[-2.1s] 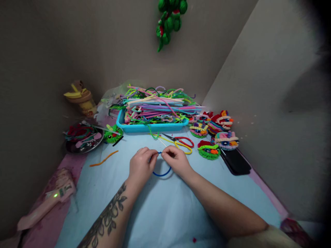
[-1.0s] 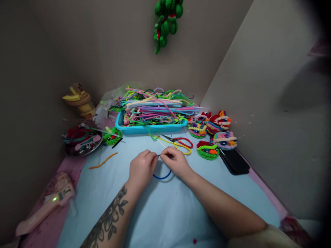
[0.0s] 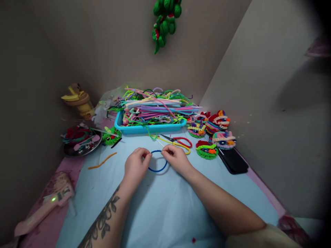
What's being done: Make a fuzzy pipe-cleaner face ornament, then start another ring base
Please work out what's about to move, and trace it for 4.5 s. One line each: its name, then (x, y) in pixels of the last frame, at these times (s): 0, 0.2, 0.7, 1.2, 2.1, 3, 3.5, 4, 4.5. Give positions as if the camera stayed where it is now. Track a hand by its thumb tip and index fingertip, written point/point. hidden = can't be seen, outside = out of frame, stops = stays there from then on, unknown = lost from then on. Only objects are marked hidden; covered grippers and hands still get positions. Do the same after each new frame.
blue pipe-cleaner ring: (158, 161) (158, 161) (159, 162) (160, 165) (149, 167) stops
left hand: (150, 154)/(150, 158) (150, 154)/(150, 156) (152, 154)/(153, 156) (154, 157)/(153, 162) (146, 172)/(149, 158) (145, 175)/(148, 158) (134, 157)/(135, 159) (134, 161)/(137, 162) (136, 157)/(132, 159)
right hand: (162, 153)/(162, 155) (163, 152)/(163, 156) (162, 152)/(163, 155) (161, 154)/(160, 157) (153, 176)/(148, 159) (153, 172)/(149, 153) stops

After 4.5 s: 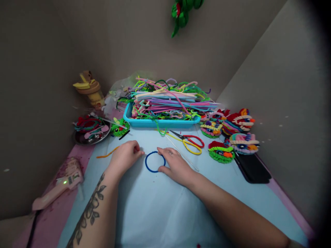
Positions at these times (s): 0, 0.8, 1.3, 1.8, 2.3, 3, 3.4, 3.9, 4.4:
left hand: (142, 151)/(138, 152) (141, 154)/(140, 156) (137, 145)/(136, 146) (130, 140)/(130, 141) (135, 145)/(133, 147) (154, 173)/(156, 155) (158, 168)/(156, 157) (155, 161)/(155, 155) (155, 161)/(155, 156)
right hand: (159, 168)/(156, 149) (160, 168)/(157, 150) (160, 168)/(157, 150) (160, 168)/(157, 150) (160, 168)/(157, 150) (160, 169)/(157, 154) stops

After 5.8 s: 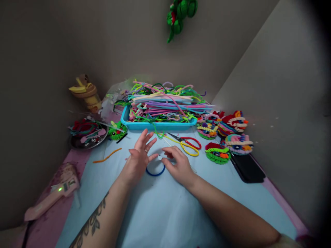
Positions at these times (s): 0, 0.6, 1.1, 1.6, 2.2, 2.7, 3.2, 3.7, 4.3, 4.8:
small clear tape scrap: (160, 158) (181, 158) hidden hidden hidden hidden hidden hidden hidden hidden
left hand: (129, 145)/(148, 129) (131, 136)/(131, 136) (135, 138)/(135, 138) (149, 158)/(151, 157) (150, 170)/(157, 155) (150, 170)/(155, 157) (151, 172)/(154, 155) (150, 172)/(151, 159) (156, 161)/(152, 147) (91, 148)/(115, 126)
right hand: (163, 158)/(161, 151) (186, 154)/(184, 156) unknown

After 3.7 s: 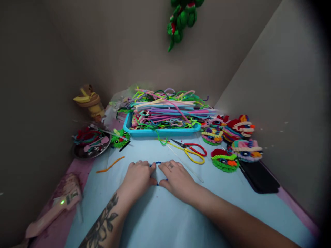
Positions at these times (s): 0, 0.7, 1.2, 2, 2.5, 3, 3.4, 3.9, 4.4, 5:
long green pipe cleaners: hidden hidden hidden hidden hidden (101, 99) (51, 39) (152, 164) (161, 163) (165, 189)
left hand: (154, 181)/(155, 167) (161, 172)/(156, 157) (94, 161)/(118, 137) (103, 149)/(108, 144) (111, 150)/(111, 150) (113, 151)/(112, 151) (112, 149)/(113, 146) (143, 156)/(144, 151) (150, 158)/(151, 158) (146, 154)/(149, 152)
right hand: (160, 181)/(158, 168) (175, 144)/(166, 138) unknown

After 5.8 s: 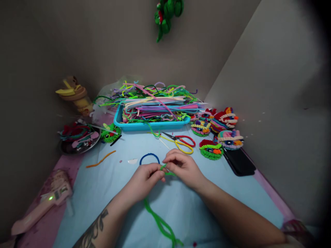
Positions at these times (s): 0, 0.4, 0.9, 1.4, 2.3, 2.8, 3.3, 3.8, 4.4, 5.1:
long green pipe cleaners: (154, 215) (136, 212) (133, 215) (133, 216) (134, 217) (134, 216) (135, 213) (149, 188) (150, 154) (147, 150)
left hand: (164, 172)/(165, 182) (167, 172)/(162, 177) (165, 173)/(163, 177) (167, 175)/(163, 179) (163, 167)/(166, 163) (163, 168)/(166, 165) (163, 169)/(161, 176) (137, 149)/(137, 152) (124, 150)/(125, 150) (118, 146)/(118, 149)
right hand: (165, 163)/(163, 162) (170, 164)/(169, 170) (164, 167)/(166, 170) (169, 170)/(166, 176) (168, 160)/(169, 162) (168, 160)/(168, 162) (167, 158)/(169, 160) (155, 180)/(145, 171) (173, 153)/(173, 151) (177, 145)/(178, 143)

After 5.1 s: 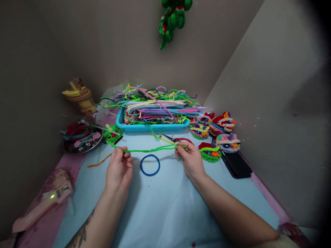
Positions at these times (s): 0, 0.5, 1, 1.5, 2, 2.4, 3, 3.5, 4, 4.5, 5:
long green pipe cleaners: (148, 150) (148, 150) (147, 150) (147, 152) (144, 153) (141, 151) (141, 151) (142, 150) (145, 154) (156, 154) (163, 155)
left hand: (121, 146)/(121, 149) (118, 148)/(118, 149) (116, 146)/(115, 147) (116, 146)/(115, 148) (112, 146)/(112, 147) (110, 145)/(110, 147) (111, 144)/(110, 147) (111, 144)/(109, 147) (114, 145)/(113, 147) (131, 151)/(131, 149) (136, 152)/(136, 151)
right hand: (178, 146)/(178, 145) (181, 145)/(182, 147) (181, 145)/(180, 145) (180, 145)/(179, 143) (176, 149)/(175, 145) (174, 157)/(172, 147) (176, 151)/(173, 152) (177, 150)/(177, 150) (179, 153)/(175, 151) (162, 165)/(157, 156) (171, 154)/(170, 154)

